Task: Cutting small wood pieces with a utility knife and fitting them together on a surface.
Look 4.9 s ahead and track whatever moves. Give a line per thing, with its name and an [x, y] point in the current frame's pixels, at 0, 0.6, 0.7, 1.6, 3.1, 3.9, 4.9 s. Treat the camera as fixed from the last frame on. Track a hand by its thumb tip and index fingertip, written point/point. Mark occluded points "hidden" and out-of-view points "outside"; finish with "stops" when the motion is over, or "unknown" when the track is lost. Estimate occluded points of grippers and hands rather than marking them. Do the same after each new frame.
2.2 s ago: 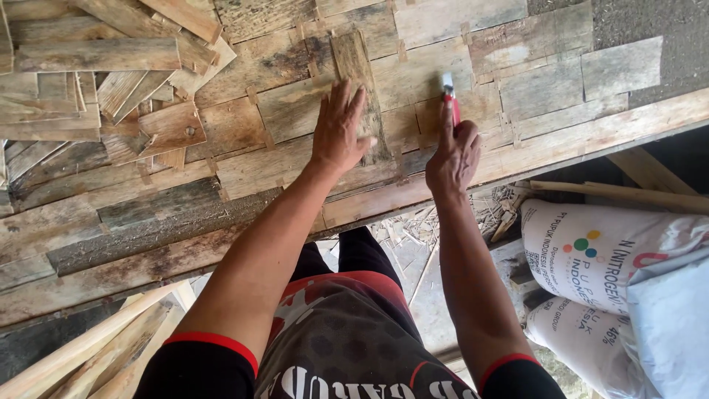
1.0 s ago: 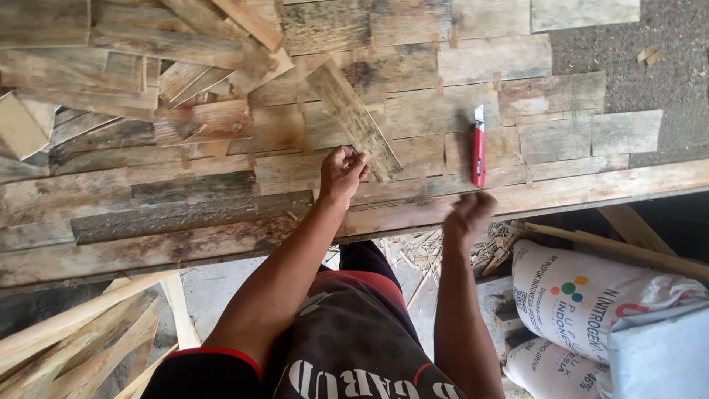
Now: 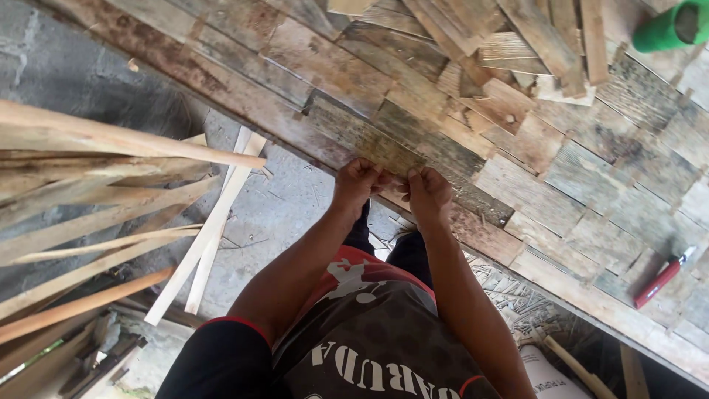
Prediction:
grey-brown wood veneer strip: [364, 139] [355, 120] [356, 120] [356, 119] [361, 121] [368, 119] [339, 106]
left hand: [378, 164]/[375, 167] [299, 115]/[302, 103] [301, 113]/[303, 102] [301, 114]/[305, 99] [367, 136]/[349, 97] [371, 134]/[360, 94] [440, 194]/[422, 165]
right hand: [412, 169]/[407, 177] [405, 153]/[401, 163] [405, 153]/[400, 162] [408, 153]/[416, 157] [385, 173]/[386, 150] [400, 177]/[407, 149] outside

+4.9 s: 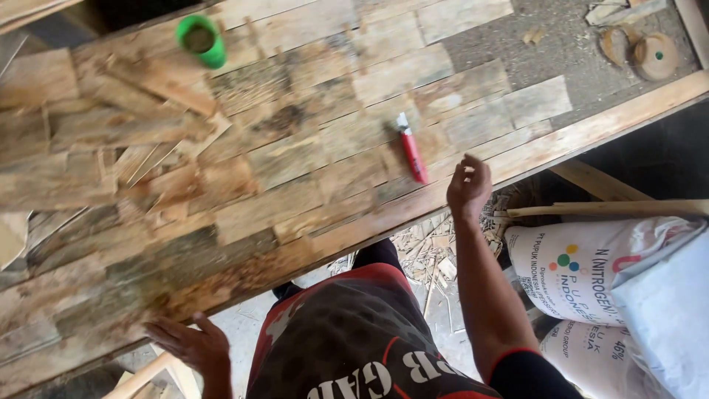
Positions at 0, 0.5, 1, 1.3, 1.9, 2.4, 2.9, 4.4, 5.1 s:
small brown tape piece: [536, 37] [536, 37] [457, 76] [407, 101] [302, 154] [270, 150] [214, 79] [210, 55] [202, 48]
left hand: [198, 308]/[155, 314] [323, 250]/[290, 243] [351, 228]/[321, 220] [378, 160]/[376, 163] [273, 163]/[274, 160] [227, 159]/[223, 154] [169, 81]/[162, 70] [167, 50]/[147, 50] [163, 49]/[126, 38]
right hand: [459, 163]/[464, 155] [527, 49]/[525, 46] [530, 29]/[523, 34] [443, 67]/[439, 68] [284, 162]/[276, 156] [252, 151]/[253, 149] [193, 78]/[196, 68] [187, 40]/[185, 21] [208, 71]/[169, 45]

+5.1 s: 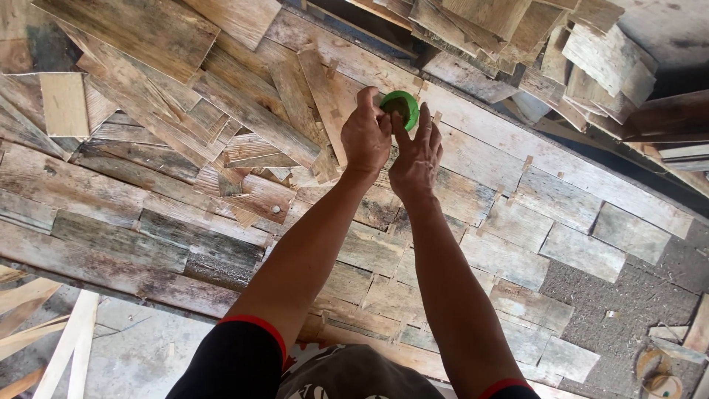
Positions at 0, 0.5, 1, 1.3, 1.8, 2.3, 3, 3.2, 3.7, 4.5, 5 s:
small brown tape piece: [393, 113] [357, 144] [220, 268] [135, 292] [33, 291] [16, 291] [15, 292] [15, 287] outside outside [2, 288]
left hand: [387, 113]/[373, 88] [343, 150]/[324, 137] [204, 284]/[182, 280] [104, 340]/[82, 340] [44, 322]/[15, 317] [37, 316]/outside [27, 307]/outside [25, 306]/outside [21, 308]/outside [27, 302]/outside [33, 302]/outside
right hand: [399, 153]/[394, 116] [373, 153]/[377, 136] [221, 269]/[224, 268] [127, 295]/[133, 294] [21, 293]/[28, 292] outside/[12, 289] outside/[8, 287] outside/[3, 275] outside outside/[3, 272] outside

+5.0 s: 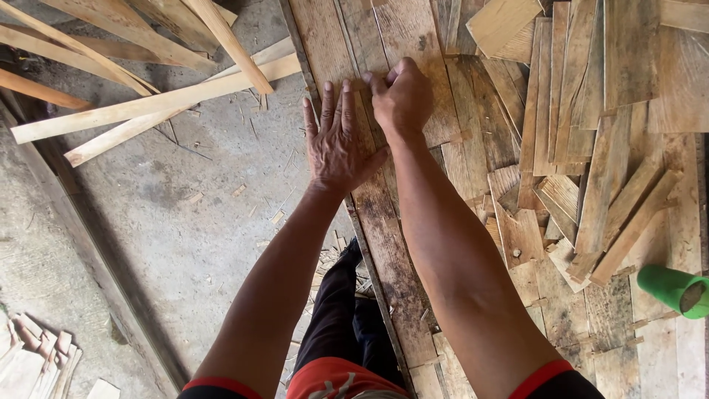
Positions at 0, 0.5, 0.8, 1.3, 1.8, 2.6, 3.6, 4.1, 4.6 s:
small brown tape piece: hidden hidden hidden outside outside outside outside [597, 396] [655, 337]
left hand: [391, 142]/[347, 84] [383, 137]/[338, 91] [346, 117]/[322, 94] [367, 271]/[374, 249] [387, 326]/[380, 317] [377, 378]/[358, 361] outside outside outside
right hand: [362, 73]/[390, 81] [393, 92]/[395, 92] [420, 227]/[417, 227] outside outside outside outside outside outside

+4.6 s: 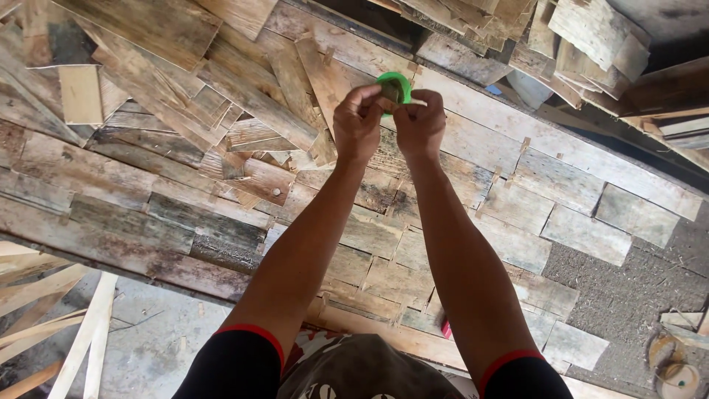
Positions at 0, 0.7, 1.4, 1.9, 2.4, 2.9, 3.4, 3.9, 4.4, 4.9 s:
small brown tape piece: [390, 106] [391, 95] [398, 93] [391, 98] [393, 98] [398, 96] [392, 94] [385, 107] [398, 111] [334, 245]
left hand: [382, 98]/[383, 87] [390, 86]/[360, 81] [382, 82]/[365, 68] [377, 88]/[362, 64] [376, 87]/[367, 78] [385, 89]/[365, 89] [377, 87]/[359, 85] [367, 107]/[356, 104] [355, 211]/[347, 205] [305, 267]/[306, 259]
right hand: [398, 107]/[412, 95] [400, 95]/[418, 85] [410, 92]/[428, 81] [413, 99]/[424, 82] [391, 134]/[388, 89] [408, 130]/[399, 82] [406, 129]/[394, 81] [388, 98]/[399, 94] [380, 122]/[388, 124] [314, 268]/[317, 264]

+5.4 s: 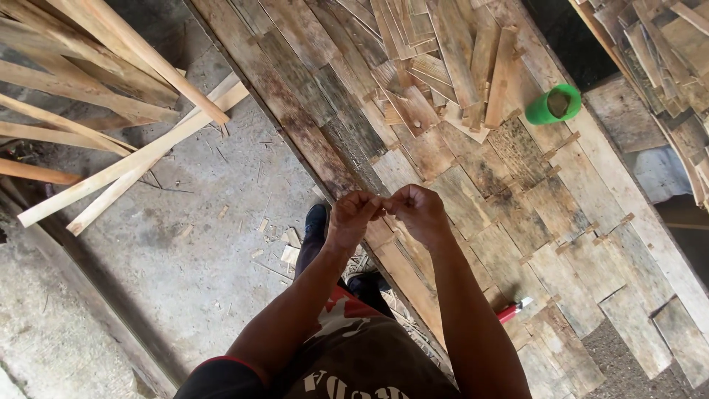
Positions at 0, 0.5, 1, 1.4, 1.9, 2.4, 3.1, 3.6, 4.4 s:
small brown tape piece: [384, 206] [322, 131] [289, 55] [283, 48] [282, 53] [275, 48] stops
left hand: [377, 199]/[380, 202] [312, 127]/[316, 130] [288, 78]/[282, 74] [289, 73]/[276, 54] [287, 71]/[272, 46] [284, 69]/[268, 45] [284, 70]/[267, 46] [294, 74]/[277, 44] [289, 75]/[268, 46]
right hand: [387, 203]/[392, 203] [329, 127]/[330, 128] [296, 48]/[299, 55] [289, 39]/[294, 43] [287, 43]/[294, 48] [282, 39]/[289, 38] [278, 35]/[295, 32] [278, 38]/[296, 33] [283, 34]/[300, 32]

